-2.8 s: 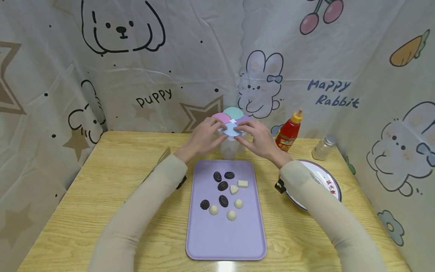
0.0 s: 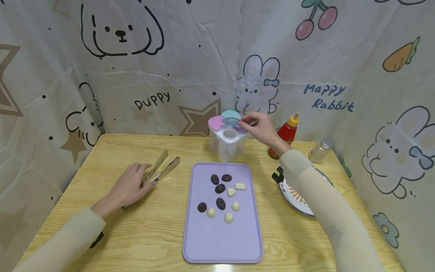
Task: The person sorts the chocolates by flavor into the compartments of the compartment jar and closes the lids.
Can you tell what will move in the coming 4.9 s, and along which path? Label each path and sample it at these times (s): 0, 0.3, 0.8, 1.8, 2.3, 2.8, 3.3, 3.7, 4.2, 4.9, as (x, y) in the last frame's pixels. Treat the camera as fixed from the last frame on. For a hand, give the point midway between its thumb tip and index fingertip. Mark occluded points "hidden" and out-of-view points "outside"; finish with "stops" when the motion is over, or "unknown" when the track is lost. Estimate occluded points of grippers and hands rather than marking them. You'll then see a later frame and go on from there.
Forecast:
metal tongs: (152, 177) (149, 180) (152, 177) (164, 177) (173, 198) (174, 206) (177, 201) (179, 197) (183, 179) (195, 138)
round fluted dark chocolate: (202, 207) (202, 207) (202, 207) (202, 207) (202, 207) (202, 207) (202, 200) (204, 195) (208, 175) (218, 132)
left hand: (156, 172) (152, 176) (156, 176) (163, 180) (168, 200) (169, 207) (172, 203) (174, 200) (175, 183) (188, 144)

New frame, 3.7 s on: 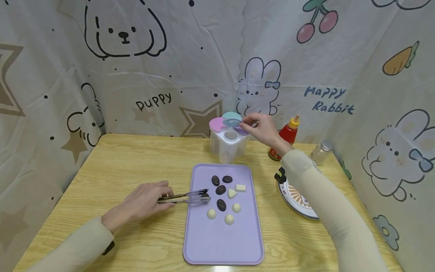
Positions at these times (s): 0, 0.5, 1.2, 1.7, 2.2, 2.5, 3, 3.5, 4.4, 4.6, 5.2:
metal tongs: (180, 198) (184, 180) (197, 139) (208, 134) (208, 135) (197, 147) (189, 171) (191, 179) (193, 181) (192, 180) (199, 161)
round fluted dark chocolate: (205, 196) (209, 176) (219, 133) (228, 130) (229, 156) stops
oval dark chocolate: (215, 181) (215, 181) (215, 181) (215, 181) (215, 181) (215, 181) (215, 181) (215, 181) (215, 180) (215, 178) (224, 157)
left hand: (175, 201) (177, 184) (190, 145) (200, 140) (201, 142) (194, 151) (184, 175) (187, 182) (189, 185) (188, 184) (195, 166)

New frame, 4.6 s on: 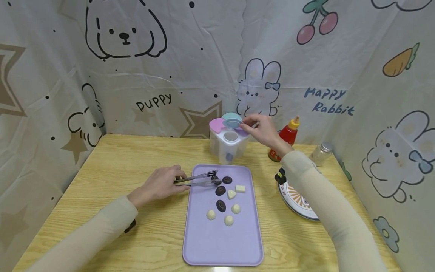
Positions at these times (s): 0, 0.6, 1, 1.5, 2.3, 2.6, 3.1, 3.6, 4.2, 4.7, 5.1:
metal tongs: (192, 181) (199, 162) (205, 149) (208, 137) (207, 135) (195, 148) (188, 174) (195, 192) (198, 192) (197, 192) (194, 185)
oval dark chocolate: (215, 179) (224, 157) (230, 143) (230, 132) hidden hidden hidden hidden hidden hidden hidden
oval dark chocolate: (220, 191) (220, 191) (220, 191) (220, 191) (220, 191) (220, 191) (220, 191) (220, 191) (220, 190) (220, 189) (216, 182)
left hand: (188, 184) (195, 167) (199, 153) (201, 143) (199, 142) (191, 152) (182, 179) (189, 194) (193, 194) (191, 194) (188, 189)

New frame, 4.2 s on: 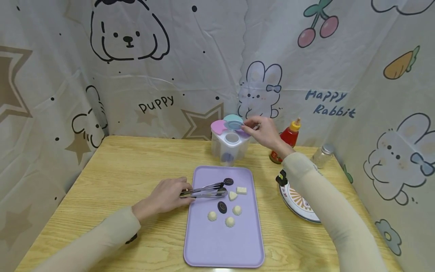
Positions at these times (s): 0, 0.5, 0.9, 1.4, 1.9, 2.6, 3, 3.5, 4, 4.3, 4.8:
metal tongs: (199, 193) (198, 193) (195, 186) (197, 162) (206, 140) (210, 137) (203, 142) (194, 164) (194, 189) (197, 196) (201, 200)
oval dark chocolate: (222, 191) (221, 191) (218, 183) (220, 156) (228, 134) hidden hidden hidden hidden hidden hidden
left hand: (194, 195) (193, 195) (189, 190) (191, 167) (199, 146) (203, 144) (198, 146) (189, 168) (188, 190) (191, 197) (195, 199)

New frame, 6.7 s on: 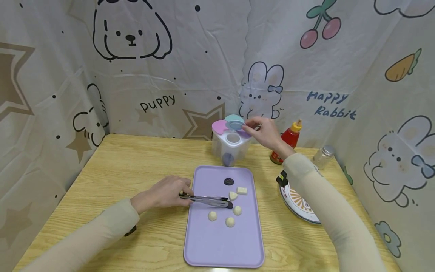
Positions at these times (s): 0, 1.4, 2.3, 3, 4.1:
metal tongs: (201, 199) (201, 136) (206, 135) (196, 153) (208, 178)
oval dark chocolate: (228, 204) (229, 134) hidden hidden hidden
left hand: (193, 200) (192, 140) (198, 138) (191, 156) (202, 180)

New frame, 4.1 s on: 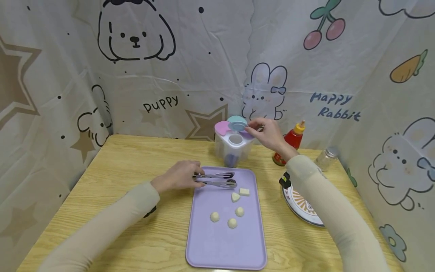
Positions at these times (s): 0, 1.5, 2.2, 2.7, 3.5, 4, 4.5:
metal tongs: (210, 179) (208, 163) (210, 138) (214, 137) (199, 144) (178, 158) (170, 169)
oval dark chocolate: (231, 182) (230, 161) (234, 134) (236, 134) hidden hidden hidden
left hand: (204, 181) (201, 168) (201, 144) (206, 142) (193, 149) (175, 163) (166, 174)

